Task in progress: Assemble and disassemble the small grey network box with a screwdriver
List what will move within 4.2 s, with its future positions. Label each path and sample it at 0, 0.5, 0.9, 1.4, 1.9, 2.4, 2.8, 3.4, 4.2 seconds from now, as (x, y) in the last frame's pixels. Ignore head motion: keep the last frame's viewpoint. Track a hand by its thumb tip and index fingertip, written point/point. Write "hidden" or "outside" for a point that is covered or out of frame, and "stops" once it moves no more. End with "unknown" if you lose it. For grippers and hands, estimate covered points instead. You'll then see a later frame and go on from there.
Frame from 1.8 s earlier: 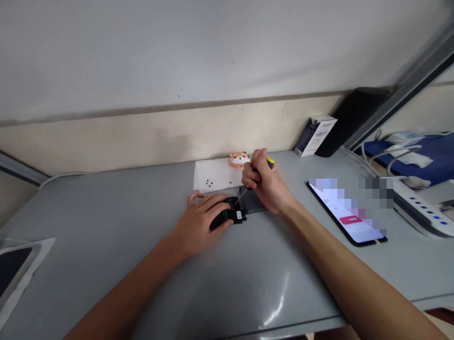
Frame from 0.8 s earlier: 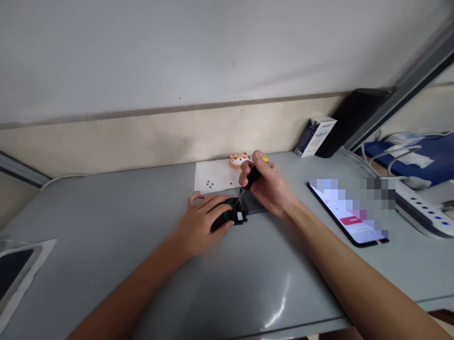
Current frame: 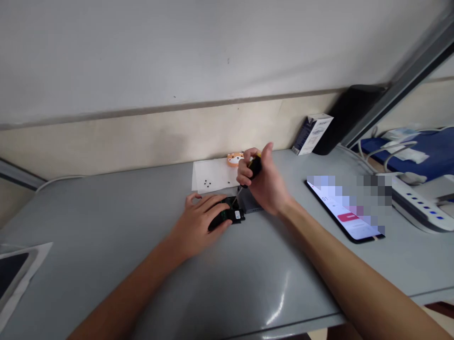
right hand: (257, 141)/(250, 163) (256, 145)/(252, 165) (247, 151)/(255, 168) (256, 144)/(247, 162) (258, 141)/(246, 160) (258, 142)/(247, 160) (256, 145)/(257, 169) (257, 144)/(244, 159) (251, 149)/(248, 165)

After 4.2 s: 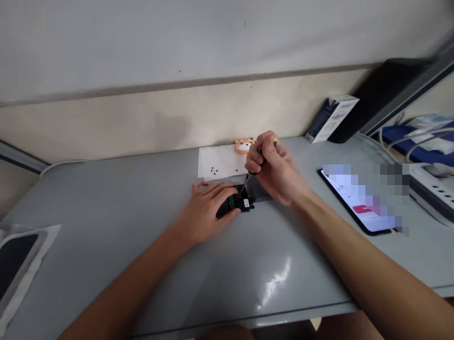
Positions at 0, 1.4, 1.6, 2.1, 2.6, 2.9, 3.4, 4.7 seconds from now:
black and yellow screwdriver: (255, 167) (261, 166) (260, 165) (263, 152) (254, 157) (255, 156) (253, 158) (232, 169)
tiny black screw: (237, 170) (237, 170) (237, 170) (238, 170) (218, 180) (218, 180) (218, 182) (215, 192)
left hand: (236, 206)/(238, 197) (237, 205)/(238, 200) (237, 206)/(239, 200) (223, 190)/(229, 185) (217, 182)/(219, 183) (214, 181)/(217, 183) (213, 182)/(216, 185) (208, 188)/(217, 192)
right hand: (269, 128)/(261, 148) (266, 132)/(263, 151) (264, 130)/(262, 150) (273, 128)/(272, 142) (271, 125)/(265, 149) (271, 125)/(266, 149) (270, 125)/(265, 149) (228, 151)/(231, 159)

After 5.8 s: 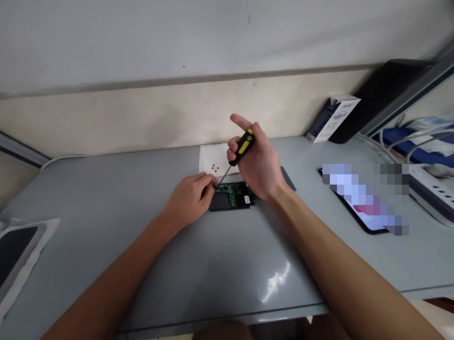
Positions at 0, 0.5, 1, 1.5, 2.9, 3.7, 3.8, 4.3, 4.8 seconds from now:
black and yellow screwdriver: (238, 157) (240, 157) (239, 161) (238, 164) (233, 161) (282, 146) (272, 179) (261, 195) (251, 186)
grey vented network box cover: (274, 181) (274, 181) (274, 181) (274, 181) (274, 181) (274, 181) (265, 184) (252, 199) (240, 196)
left hand: (209, 184)/(218, 188) (209, 184)/(218, 188) (210, 185)/(218, 188) (209, 185)/(218, 188) (209, 186)/(218, 189) (217, 210)/(219, 183) (214, 213)/(219, 183) (219, 214)/(221, 186) (224, 216)/(228, 179)
right hand: (255, 112)/(235, 134) (261, 112)/(233, 135) (255, 114)/(244, 140) (251, 119)/(249, 147) (245, 119)/(240, 145) (256, 162)/(250, 147) (264, 194)/(250, 172) (256, 213)/(240, 193) (234, 196)/(226, 182)

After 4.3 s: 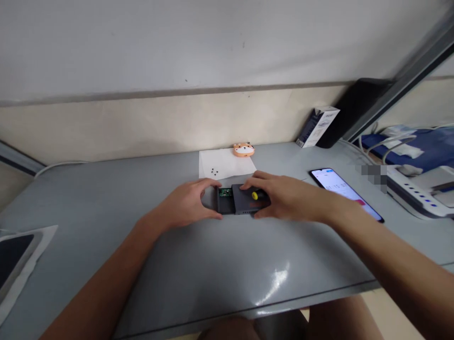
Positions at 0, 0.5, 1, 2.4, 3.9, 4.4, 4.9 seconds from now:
black and yellow screwdriver: (259, 195) (250, 187) (254, 161) (254, 168) (245, 164) stops
network box base with circuit board: (226, 200) (235, 199) (242, 197) (236, 192) stops
grey vented network box cover: (250, 199) (240, 196) (243, 195) (237, 185) stops
tiny black screw: (217, 171) (217, 171) (217, 171) (223, 188) hidden hidden hidden
left hand: (220, 215)/(221, 189) (225, 217)/(227, 182) (225, 206)/(222, 196) (219, 195)/(220, 184) (218, 192)/(219, 194) (219, 192)/(219, 194) (215, 190)/(218, 194)
right hand: (255, 212)/(239, 194) (235, 197)/(226, 184) (264, 140)/(256, 159) (261, 142)/(259, 160) (250, 145)/(245, 164) stops

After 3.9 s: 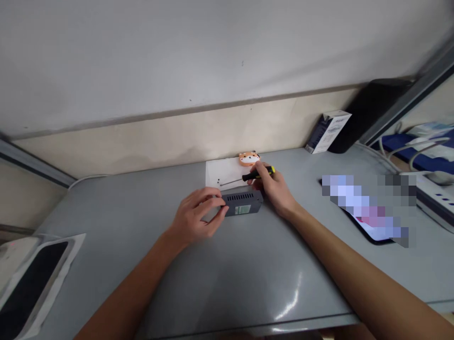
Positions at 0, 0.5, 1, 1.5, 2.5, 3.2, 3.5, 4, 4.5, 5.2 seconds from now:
black and yellow screwdriver: (250, 176) (250, 176) (251, 175) (253, 177) (273, 179) (272, 180) (270, 170) (247, 175) (250, 173) (269, 169)
tiny black screw: (221, 185) (221, 185) (221, 184) (223, 184) (250, 196) (249, 197) hidden hidden hidden hidden
tiny black screw: (219, 178) (219, 178) (219, 178) (219, 178) (219, 178) (219, 178) (219, 178) (219, 178) (220, 175) (237, 173)
left hand: (223, 206)/(225, 208) (225, 205)/(224, 208) (221, 203)/(223, 208) (211, 206)/(215, 211) (227, 204)/(235, 206) (233, 206)/(246, 200) (231, 209)/(249, 204) (228, 208)/(246, 203) (215, 204)/(224, 203) (221, 194)/(220, 195)
right hand: (253, 158)/(251, 175) (252, 159)/(251, 175) (254, 158)/(253, 173) (255, 159)/(253, 174) (278, 159)/(280, 168) (276, 161)/(278, 169) (278, 152)/(275, 166) (250, 164)/(249, 173) (253, 162)/(250, 172) (279, 160)/(279, 165)

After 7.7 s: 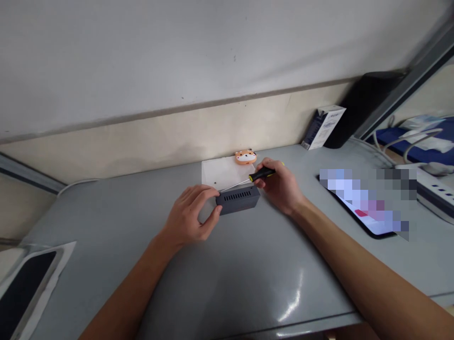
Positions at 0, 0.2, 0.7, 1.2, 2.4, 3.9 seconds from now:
black and yellow screwdriver: (253, 177) (253, 177) (253, 178) (256, 172) (253, 170) (266, 177)
tiny black screw: (215, 182) (215, 182) (215, 182) (215, 182) (219, 178) (239, 195)
left hand: (216, 205)/(220, 199) (215, 205)/(220, 198) (218, 205)/(222, 200) (221, 208)/(223, 200) (219, 204)/(230, 200) (229, 206)/(241, 195)
right hand: (260, 162)/(261, 169) (261, 162)/(261, 169) (260, 163)/(260, 170) (264, 159)/(263, 166) (264, 150)/(255, 166) (272, 157)/(275, 163)

